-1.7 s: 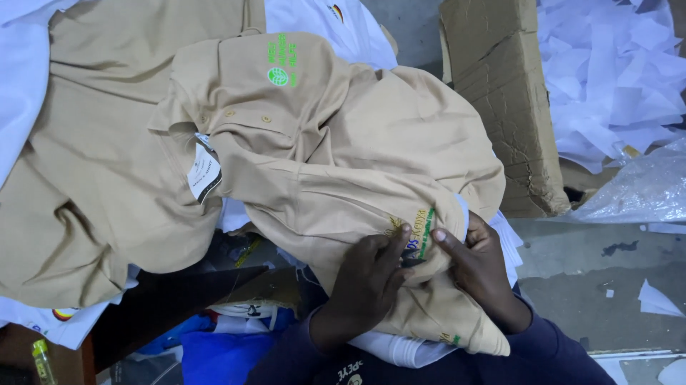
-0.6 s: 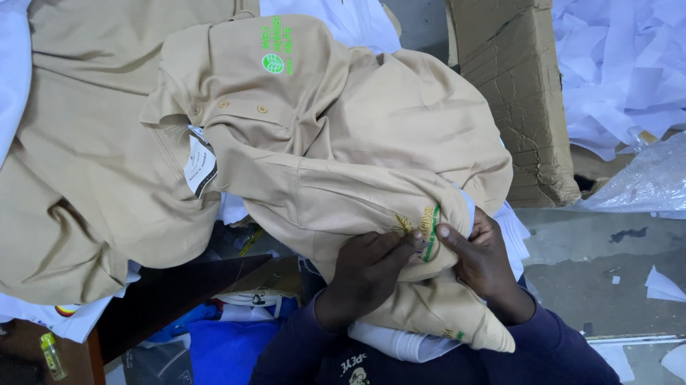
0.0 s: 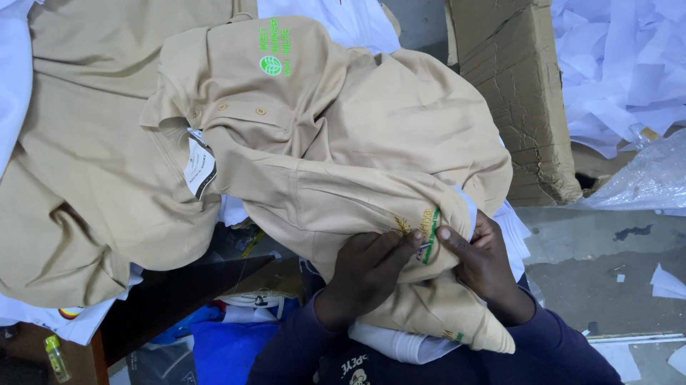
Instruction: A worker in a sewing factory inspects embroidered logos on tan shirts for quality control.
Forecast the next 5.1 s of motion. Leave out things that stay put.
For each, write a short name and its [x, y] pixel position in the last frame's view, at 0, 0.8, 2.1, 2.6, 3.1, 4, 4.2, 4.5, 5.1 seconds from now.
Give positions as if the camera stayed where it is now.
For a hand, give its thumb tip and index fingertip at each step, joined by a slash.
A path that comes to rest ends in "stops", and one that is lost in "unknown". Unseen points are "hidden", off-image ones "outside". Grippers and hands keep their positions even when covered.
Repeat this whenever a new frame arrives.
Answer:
small thread snips: [414, 252] [415, 249] [414, 245] [415, 245] [412, 236] [406, 229] [400, 228] [400, 231] hidden
left hand: [411, 249]/[420, 236] [415, 252]/[422, 228] [396, 250]/[420, 232] [406, 253]/[421, 231] [413, 246]/[418, 218] [406, 239]/[420, 220] [407, 241]/[418, 219] [402, 238]/[419, 220] [408, 330]/[436, 310]
right hand: [440, 229]/[433, 205] [441, 225]/[436, 202] [441, 228]/[435, 214] [444, 230]/[437, 214] [442, 228]/[440, 221] [440, 227]/[437, 221] [441, 229]/[437, 223] [439, 229]/[438, 225] [445, 231]/[438, 206]

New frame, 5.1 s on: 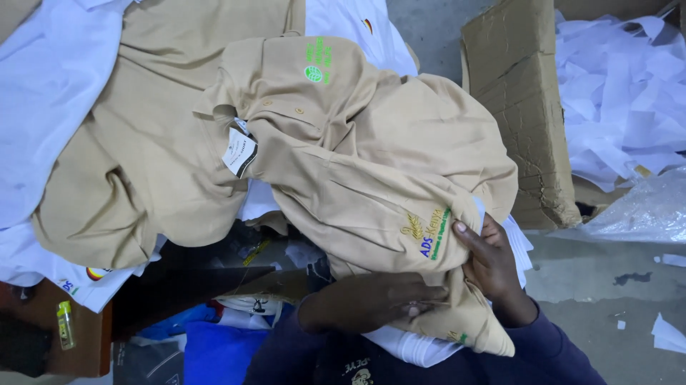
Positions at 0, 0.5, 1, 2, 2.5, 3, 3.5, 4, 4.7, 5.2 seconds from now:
tan polo shirt with embroidered logos: [375, 166] [379, 167] [372, 179] [396, 182] [394, 180] [396, 178] stops
small thread snips: hidden hidden hidden [399, 305] [418, 258] [395, 251] [390, 215] [388, 210] stops
left hand: [418, 310]/[446, 294] [383, 263]/[404, 231] [367, 295]/[379, 285] [401, 312]/[410, 314] [422, 268]/[426, 235] [397, 268]/[410, 245] [393, 224]/[402, 197] [394, 219]/[405, 206] [399, 218]/[407, 201] [399, 218]/[407, 200]
right hand: [457, 225]/[452, 204] [457, 244]/[443, 228] [460, 284]/[441, 312] [436, 241]/[426, 215] [449, 236]/[437, 203] [440, 223]/[432, 194] [443, 226]/[443, 195] [431, 224]/[431, 193] stops

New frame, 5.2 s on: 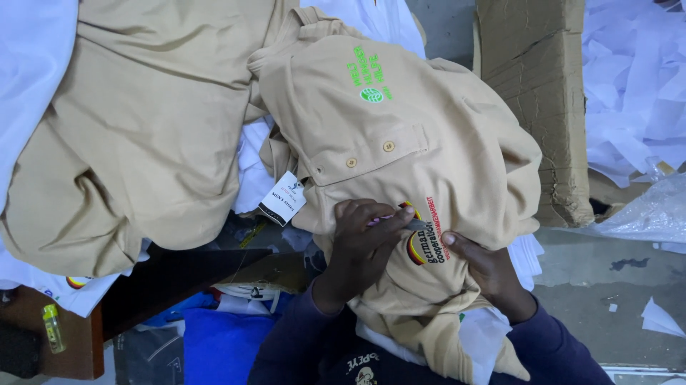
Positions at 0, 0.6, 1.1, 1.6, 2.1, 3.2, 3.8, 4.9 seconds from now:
small thread snips: [392, 221] [394, 221] [393, 224] [408, 267] stops
left hand: [403, 232]/[414, 214] [407, 231]/[413, 210] [404, 230]/[409, 212] [404, 278]/[406, 255] [406, 276]/[408, 252] [407, 266]/[413, 256] [401, 262]/[413, 250] [410, 272]/[411, 254]
right hand: [438, 233]/[442, 201] [440, 236]/[445, 202] [451, 235]/[452, 200] [438, 250]/[436, 214] [441, 251]/[434, 223] stops

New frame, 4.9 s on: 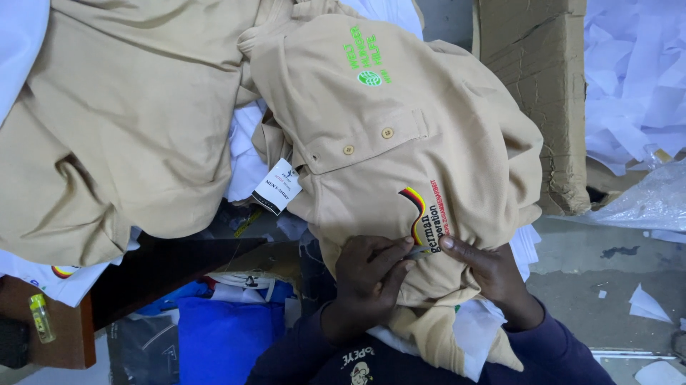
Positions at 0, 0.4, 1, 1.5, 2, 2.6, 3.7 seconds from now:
right hand: [442, 240]/[437, 211] [441, 240]/[437, 212] [448, 257]/[444, 233] [444, 244]/[439, 220] [443, 240]/[441, 212] [442, 242]/[444, 207] [461, 251]/[459, 236]

